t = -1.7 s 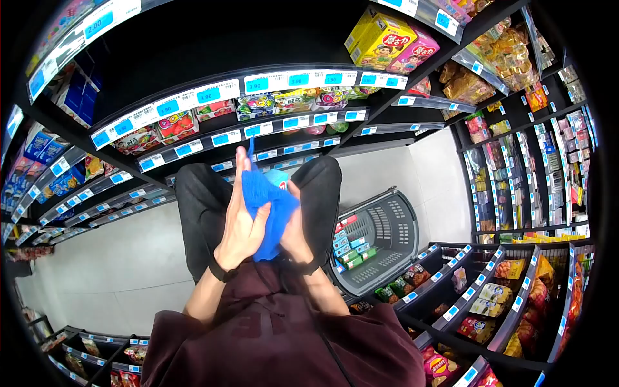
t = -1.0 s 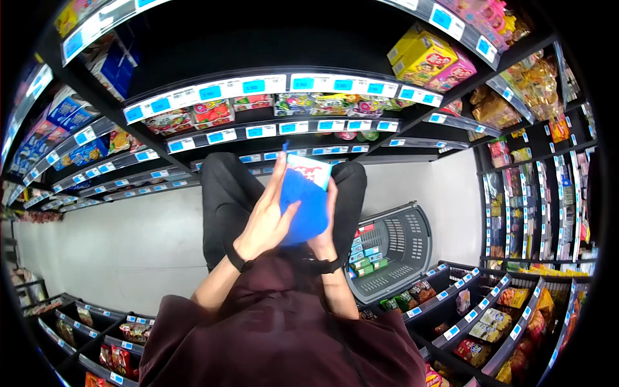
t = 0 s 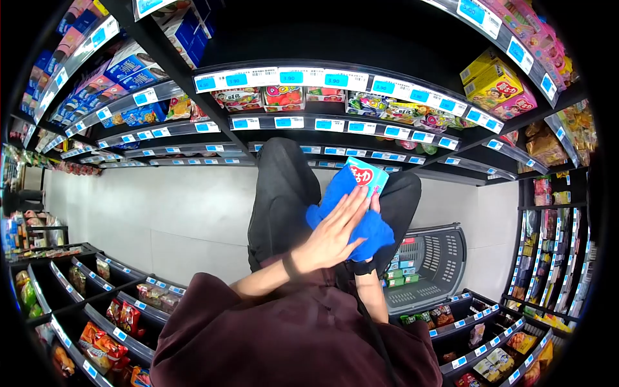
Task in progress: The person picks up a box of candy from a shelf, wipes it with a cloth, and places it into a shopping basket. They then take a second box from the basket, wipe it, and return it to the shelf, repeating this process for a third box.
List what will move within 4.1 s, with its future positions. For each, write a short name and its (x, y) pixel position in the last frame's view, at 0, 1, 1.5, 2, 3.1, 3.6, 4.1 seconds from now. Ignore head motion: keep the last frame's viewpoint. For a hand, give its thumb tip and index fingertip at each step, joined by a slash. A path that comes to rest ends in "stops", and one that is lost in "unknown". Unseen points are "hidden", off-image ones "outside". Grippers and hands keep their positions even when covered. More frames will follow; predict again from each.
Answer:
blue cloth: (356, 221) (370, 203) (352, 195) (340, 226) (339, 219) (336, 227) (331, 230)
light blue candy box: (363, 184) (386, 182) (377, 204) (383, 206) (377, 188) (459, 87) (471, 70)
left hand: (362, 242)/(370, 199) (366, 201)/(367, 161) (349, 184)/(349, 173) (353, 211)/(355, 208) (349, 215)/(340, 200) (345, 223)/(343, 211) (341, 225)/(339, 212)
right hand: (383, 205)/(364, 187) (369, 203)/(384, 188) (380, 209)/(372, 185) (419, 211)/(390, 176) (366, 197)/(415, 176) (450, 87)/(502, 95) (460, 62)/(509, 80)

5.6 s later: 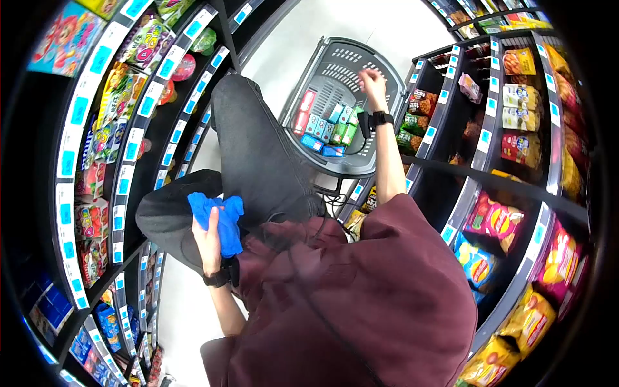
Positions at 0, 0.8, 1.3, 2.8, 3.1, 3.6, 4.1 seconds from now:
blue cloth: (221, 219) (219, 202) (221, 202) (168, 232) (140, 234) (156, 260) (183, 256)
light blue candy box: (336, 113) (335, 109) (340, 97) (187, 216) (183, 236) (165, 239) (143, 225)
left hand: (213, 209)/(214, 205) (209, 188)/(208, 189) (211, 186)/(210, 186) (175, 236)/(169, 221) (147, 243)/(153, 219) (164, 260)/(144, 246) (190, 266)/(163, 242)
right hand: (360, 73)/(360, 71) (326, 116)/(341, 115) (347, 101)/(355, 101) (176, 184)/(171, 174) (172, 242)/(158, 196) (147, 232)/(135, 202) (150, 216)/(134, 192)

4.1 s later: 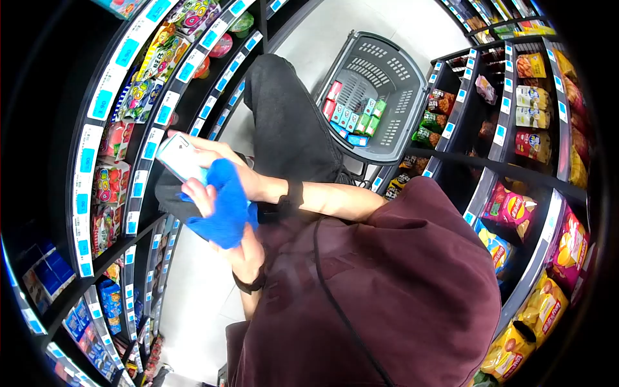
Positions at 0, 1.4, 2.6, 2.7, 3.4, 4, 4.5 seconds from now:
blue cloth: (222, 205) (211, 181) (217, 151) (214, 146) (214, 147) (249, 164) (223, 162)
light blue candy box: (186, 163) (223, 154) (247, 175) (249, 177) (247, 170) (217, 130) (202, 134)
left hand: (230, 215)/(200, 191) (213, 189)/(180, 163) (218, 168)/(199, 142) (208, 157)/(190, 132) (205, 155)/(189, 134) (252, 182)/(251, 153) (215, 180)/(197, 151)
right hand: (194, 156)/(175, 136) (209, 168)/(196, 148) (227, 141)/(207, 142) (227, 136)/(206, 140) (233, 122)/(209, 133) (230, 107)/(204, 130) (219, 153)/(205, 137)

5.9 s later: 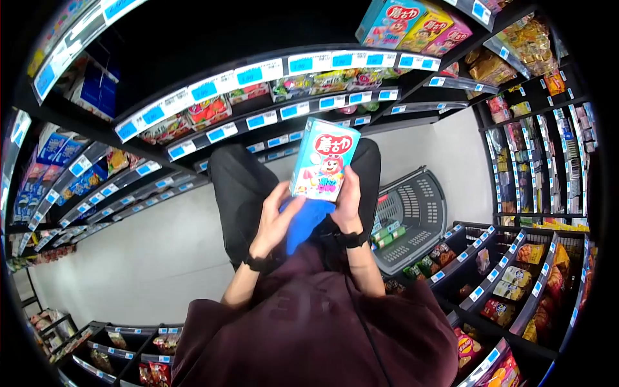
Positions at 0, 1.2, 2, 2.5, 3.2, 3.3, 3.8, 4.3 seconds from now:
blue cloth: (306, 219) (243, 191) (335, 171) (318, 163) (326, 156) (327, 157) (327, 157) (335, 157)
light blue candy box: (324, 160) (281, 127) (399, 122) (327, 6) hidden hidden hidden hidden
left hand: (304, 198)/(301, 186) (275, 154)/(259, 114) (386, 114)/(372, 94) outside outside outside outside (355, 123)/(363, 97)
right hand: (347, 166)/(323, 156) (276, 153)/(319, 110) (339, 164)/(352, 150) (320, 168)/(327, 153) (326, 161)/(331, 146) (327, 160)/(332, 146) (328, 161)/(332, 146) (333, 161)/(342, 148)

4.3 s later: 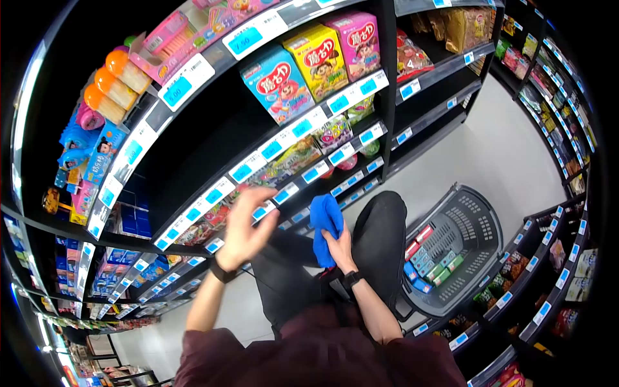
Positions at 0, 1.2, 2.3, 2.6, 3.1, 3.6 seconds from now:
blue cloth: (326, 225) (303, 263) (323, 261) (316, 264) (288, 263) (269, 265)
white and brown candy box: (448, 257) (448, 257) (450, 248) (463, 229) (433, 209) (344, 214)
left hand: (274, 214)/(271, 189) (291, 259)/(289, 258) (315, 256)/(310, 259) (306, 261)/(300, 263) (264, 275)/(271, 266) (245, 287)/(256, 269)
right hand: (323, 230)/(332, 214) (447, 262)/(453, 264) (452, 249)/(458, 257) (474, 239)/(476, 238) (456, 200)/(445, 191) (361, 198)/(352, 196)

